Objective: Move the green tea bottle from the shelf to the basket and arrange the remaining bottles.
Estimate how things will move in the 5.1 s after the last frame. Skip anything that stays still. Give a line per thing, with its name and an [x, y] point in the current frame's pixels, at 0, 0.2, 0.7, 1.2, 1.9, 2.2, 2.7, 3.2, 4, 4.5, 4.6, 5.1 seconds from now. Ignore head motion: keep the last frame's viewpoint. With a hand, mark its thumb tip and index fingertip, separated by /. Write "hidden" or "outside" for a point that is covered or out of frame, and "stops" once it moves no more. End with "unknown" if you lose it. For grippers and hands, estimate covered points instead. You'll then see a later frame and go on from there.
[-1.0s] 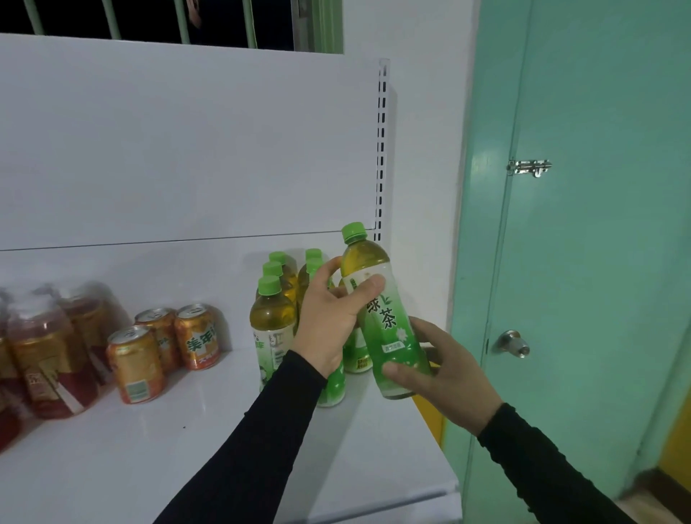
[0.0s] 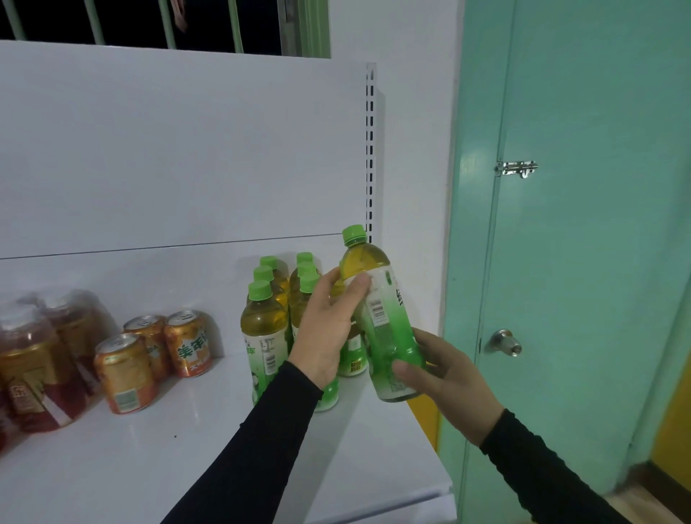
green tea bottle: [379, 314] [379, 316] [376, 308] [375, 311] [378, 304] [381, 301] [384, 300] [391, 289] [430, 306] [427, 307] [419, 301] [438, 317]
left hand: [366, 273]/[355, 263] [367, 280]/[360, 268] [360, 273]/[355, 262] [375, 277]/[359, 261] [374, 273]/[357, 255] [371, 276]/[364, 263] [355, 267]/[365, 261] [411, 294]/[378, 257] [424, 285]/[419, 300] [423, 288]/[418, 299] [424, 290]/[403, 278] [435, 321]/[427, 265]
right hand: [391, 367]/[390, 330] [405, 360]/[387, 338] [391, 357]/[391, 325] [376, 365]/[383, 332] [378, 361]/[388, 325] [403, 345]/[388, 325] [402, 350]/[389, 328] [391, 344]/[402, 306] [419, 340]/[447, 284] [422, 348]/[444, 293] [436, 344]/[448, 297] [426, 356]/[422, 329]

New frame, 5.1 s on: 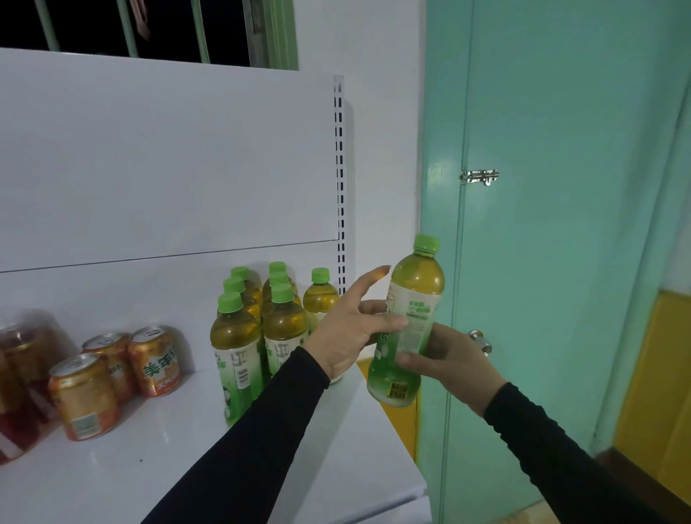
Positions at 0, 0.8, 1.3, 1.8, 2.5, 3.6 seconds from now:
green tea bottle: [408, 322] [411, 331] [404, 330] [384, 304] [335, 258] [306, 291]
left hand: [405, 326]/[396, 272] [423, 341]/[424, 292] [402, 314]/[397, 279] [374, 256]/[376, 236] [334, 222]/[333, 206] [312, 261]/[320, 254]
right hand: [397, 361]/[394, 335] [396, 357]/[416, 320] [396, 363]/[407, 321] [380, 333]/[381, 301] [348, 380]/[348, 339] [330, 432]/[322, 394]

